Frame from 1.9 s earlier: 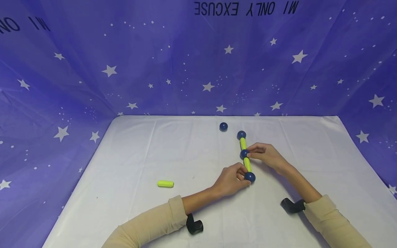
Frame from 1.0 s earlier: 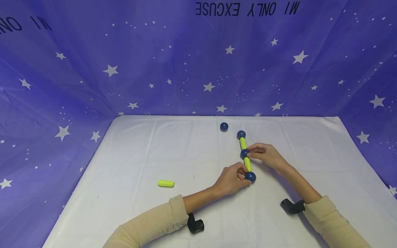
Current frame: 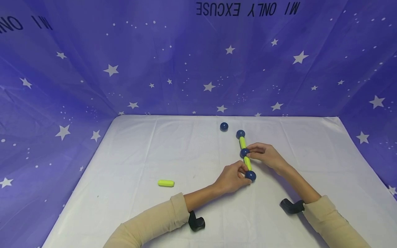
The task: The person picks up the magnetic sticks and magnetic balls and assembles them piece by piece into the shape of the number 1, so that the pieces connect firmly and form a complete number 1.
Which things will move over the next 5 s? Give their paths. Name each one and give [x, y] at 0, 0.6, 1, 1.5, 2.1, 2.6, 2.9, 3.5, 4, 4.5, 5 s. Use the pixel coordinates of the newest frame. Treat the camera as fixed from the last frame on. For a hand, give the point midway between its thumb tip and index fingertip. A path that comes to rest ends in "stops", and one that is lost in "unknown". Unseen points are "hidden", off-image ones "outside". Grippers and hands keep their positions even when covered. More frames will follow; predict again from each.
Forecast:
yellow magnetic stick: [166, 183] [166, 183] [166, 183] [166, 183] [166, 183] [185, 180] [197, 178] [227, 184] [244, 188] [251, 188] [252, 188]
left hand: [249, 178] [237, 171] [199, 160] [167, 180] [166, 185] [184, 181] [196, 178] [227, 184] [245, 189] [251, 190] [252, 189]

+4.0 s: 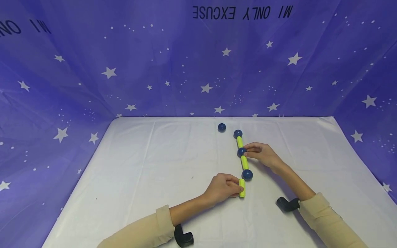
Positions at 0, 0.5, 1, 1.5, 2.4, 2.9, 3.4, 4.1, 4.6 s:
yellow magnetic stick: [242, 188] [249, 188] stops
left hand: [243, 189] [249, 189] [250, 188] [250, 189] [240, 173] [228, 148] [222, 134] [221, 128] [220, 127]

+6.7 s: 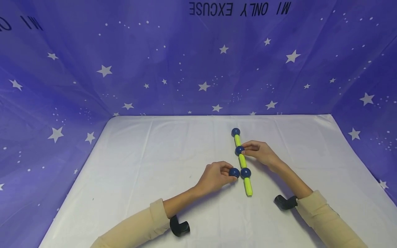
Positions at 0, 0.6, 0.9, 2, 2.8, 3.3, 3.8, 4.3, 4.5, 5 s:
blue magnetic ball: [234, 173] [239, 188] [241, 194] [247, 198] [247, 198] [250, 200] stops
left hand: [235, 175] [239, 191] [242, 198] [247, 202] [248, 202] [250, 204] stops
right hand: [241, 150] [241, 151] [242, 151] [251, 172] [249, 188] stops

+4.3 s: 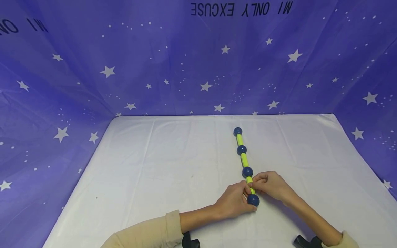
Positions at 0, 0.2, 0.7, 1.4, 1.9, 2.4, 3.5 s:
chain of blue magnetic balls and yellow sticks: [242, 150] [242, 150] [242, 150] [241, 150] [239, 149] [235, 147] [225, 144]
yellow magnetic stick: [251, 185] [250, 185] [250, 184] [249, 184] [247, 183] [242, 180] [232, 175]
blue magnetic ball: [253, 200] [253, 200] [253, 199] [253, 199] [250, 198] [245, 194] [234, 189]
left hand: [253, 204] [253, 203] [253, 202] [253, 201] [249, 199] [245, 197] [234, 192]
right hand: [250, 186] [250, 186] [249, 185] [248, 183] [245, 182] [241, 180] [231, 175]

